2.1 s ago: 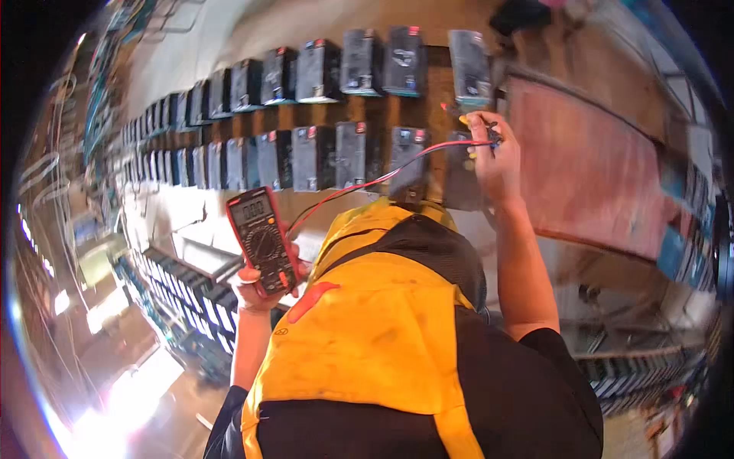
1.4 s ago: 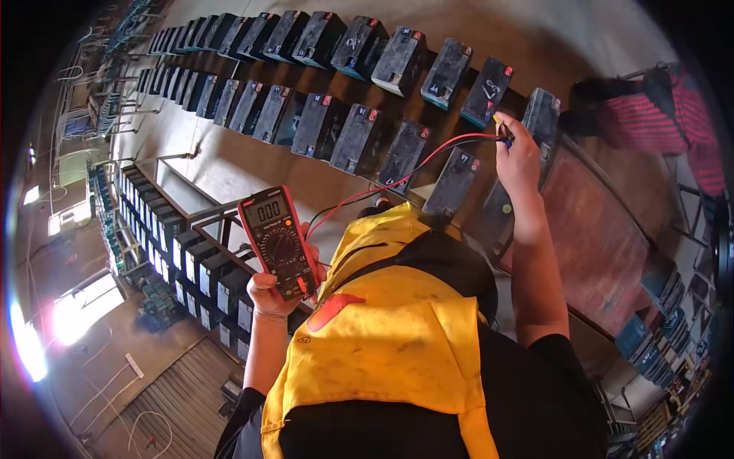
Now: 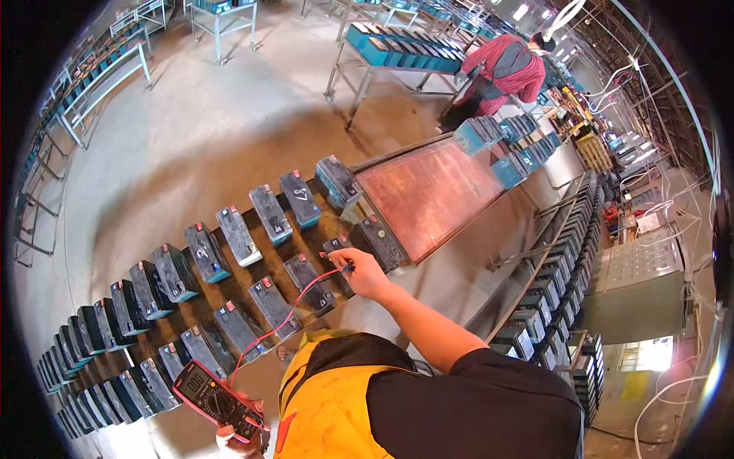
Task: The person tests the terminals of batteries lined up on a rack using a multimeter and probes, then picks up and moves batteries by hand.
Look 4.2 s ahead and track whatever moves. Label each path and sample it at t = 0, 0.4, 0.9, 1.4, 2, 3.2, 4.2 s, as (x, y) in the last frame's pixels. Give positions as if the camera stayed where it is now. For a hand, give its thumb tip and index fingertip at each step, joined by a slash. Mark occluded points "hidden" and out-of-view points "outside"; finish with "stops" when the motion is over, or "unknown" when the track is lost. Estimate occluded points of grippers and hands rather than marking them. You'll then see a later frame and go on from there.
red digital multimeter: (218, 402) (233, 395) (249, 367) (217, 389) (212, 404) (288, 382) (279, 346)
pair of test probes with leads: (342, 265) (340, 252) (394, 255) (359, 277) (356, 324) (405, 291) (413, 313)
left hand: (228, 427)/(223, 382) (246, 406)/(238, 361) (259, 380)/(255, 336) (224, 418)/(224, 371) (216, 430)/(226, 396) (300, 410)/(299, 376) (276, 372)/(292, 344)
right hand: (342, 266)/(335, 258) (334, 254)/(332, 246) (389, 259)/(390, 254) (356, 278)/(359, 276) (356, 315)/(354, 315) (402, 285)/(397, 284) (409, 306)/(407, 304)

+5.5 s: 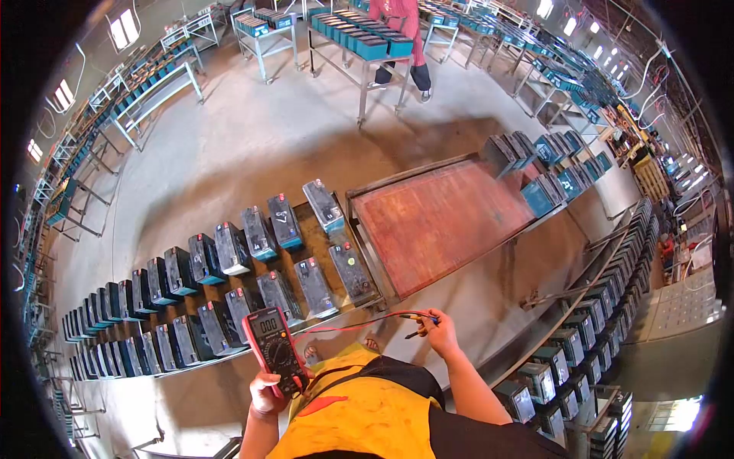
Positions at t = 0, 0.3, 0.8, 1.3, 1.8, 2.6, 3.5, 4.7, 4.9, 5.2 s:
red digital multimeter: (276, 351) (261, 351) (234, 361) (223, 360) (210, 360) (272, 356) (254, 357) (220, 312) stops
pair of test probes with leads: (422, 324) (417, 329) (381, 333) (366, 346) (362, 339) (419, 289) (364, 246) (300, 202) stops
left hand: (273, 378)/(294, 353) (262, 380)/(280, 355) (235, 384)/(249, 363) (222, 383)/(240, 365) (208, 381)/(225, 362) (275, 377)/(290, 362) (257, 376)/(271, 357) (220, 325)/(235, 305) (213, 322)/(238, 303) (211, 323)/(238, 295)
right hand: (422, 315)/(418, 316) (416, 320)/(412, 320) (381, 325)/(378, 325) (370, 339)/(368, 338) (365, 330)/(362, 330) (418, 280)/(413, 282) (365, 234)/(360, 238) (298, 189)/(298, 193) stops

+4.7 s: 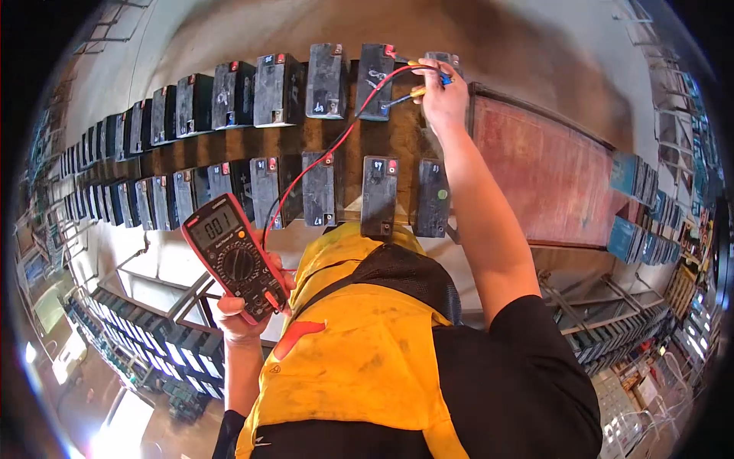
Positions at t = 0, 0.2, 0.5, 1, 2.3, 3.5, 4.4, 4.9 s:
red digital multimeter: (235, 258) (236, 260) (233, 258) (206, 240) (138, 238) (194, 283) (225, 301) (184, 298)
pair of test probes with leads: (420, 79) (417, 78) (417, 78) (416, 79) (238, 88) (252, 160) (388, 253) (279, 263)
left hand: (237, 301)/(260, 230) (225, 303)/(265, 234) (223, 302)/(269, 228) (193, 276)/(237, 218) (130, 262)/(159, 221) (192, 302)/(209, 282) (229, 318)/(241, 300) (188, 311)/(197, 297)
right hand: (427, 61)/(421, 63) (425, 63)/(420, 63) (424, 61)/(420, 61) (422, 60)/(418, 60) (241, 73)/(239, 71) (251, 148)/(252, 143) (394, 246)/(390, 235) (270, 254)/(275, 244)

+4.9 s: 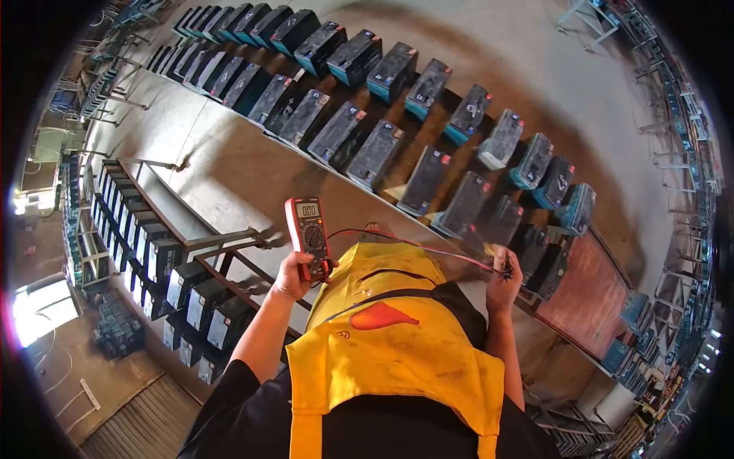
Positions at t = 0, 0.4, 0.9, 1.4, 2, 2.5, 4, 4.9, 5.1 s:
red digital multimeter: (307, 238) (290, 226) (290, 251) (299, 242) (300, 236) (331, 231) (369, 245) (294, 257) (266, 258)
pair of test probes with leads: (495, 263) (454, 262) (445, 283) hidden hidden hidden hidden (458, 255) (419, 209)
left hand: (307, 254)/(324, 247) (287, 239)/(300, 237) (292, 256)/(300, 260) (301, 252)/(304, 256) (298, 252)/(300, 257) (328, 243)/(328, 244) (365, 260)/(364, 256) (301, 272)/(301, 267) (275, 276)/(275, 263)
right hand: (500, 251)/(495, 247) (453, 256)/(452, 253) (440, 280)/(445, 275) (439, 292)/(444, 291) (428, 303)/(432, 305) (424, 333)/(432, 327) (456, 332)/(461, 332) (459, 252)/(458, 249) (423, 209)/(417, 202)

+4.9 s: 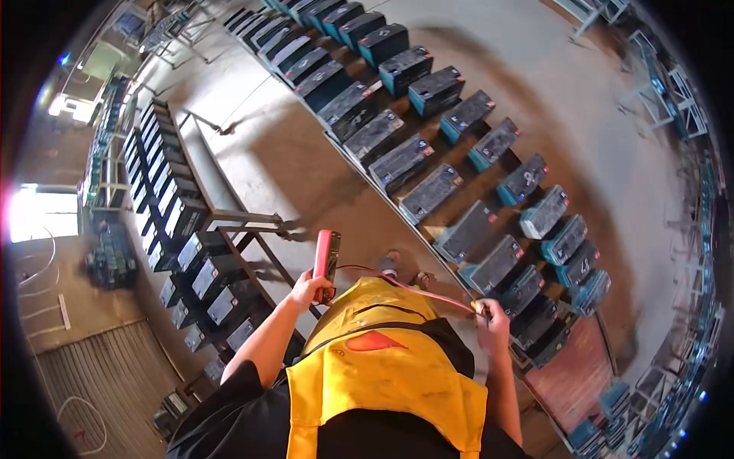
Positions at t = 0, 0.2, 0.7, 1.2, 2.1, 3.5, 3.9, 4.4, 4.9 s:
red digital multimeter: (326, 265) (299, 258) (206, 198) (193, 143) (213, 55) (220, 43) (222, 42) (215, 42) (214, 43)
pair of test probes with leads: (479, 310) (460, 261) (331, 158) (318, 95) (310, 71) (317, 73) (315, 71) (300, 59) (299, 57)
left hand: (328, 282)/(329, 276) (304, 279)/(305, 266) (207, 217)/(220, 203) (190, 157)/(205, 147) (202, 63)/(222, 60) (204, 47)/(235, 47) (205, 45)/(235, 47) (201, 46)/(230, 46) (199, 47)/(228, 46)
right hand: (480, 308)/(481, 304) (464, 262)/(461, 254) (336, 145)/(335, 149) (321, 84)/(322, 89) (315, 62)/(321, 67) (323, 66)/(327, 66) (320, 63)/(325, 66) (304, 51)/(309, 54) (303, 49)/(308, 53)

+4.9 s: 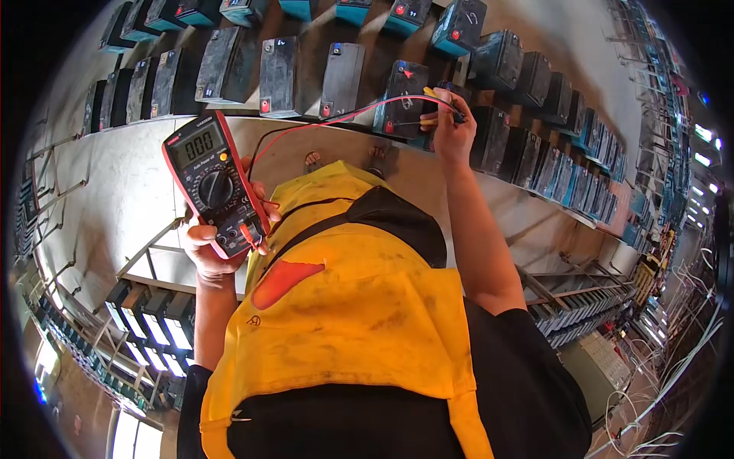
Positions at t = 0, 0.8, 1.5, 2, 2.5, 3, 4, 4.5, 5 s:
red digital multimeter: (216, 185) (216, 184) (213, 156) (235, 113) (248, 116) (251, 118) (269, 102) (287, 77) (300, 64)
pair of test probes with leads: (430, 107) (431, 100) (481, 88) (476, 127) (475, 132) (475, 130) (472, 125) (506, 76) (496, 27)
left hand: (207, 232)/(251, 159) (205, 232)/(254, 157) (203, 198)/(254, 134) (222, 156)/(273, 100) (235, 159)/(285, 106) (241, 162)/(290, 109) (247, 145)/(311, 95) (281, 109)/(318, 72) (301, 96)/(327, 63)
right hand: (445, 94)/(435, 92) (440, 89)/(433, 85) (498, 82)/(490, 75) (491, 122)/(481, 116) (489, 127)/(480, 121) (491, 124)/(481, 118) (483, 121)/(478, 113) (520, 74)/(513, 67) (510, 18)/(499, 17)

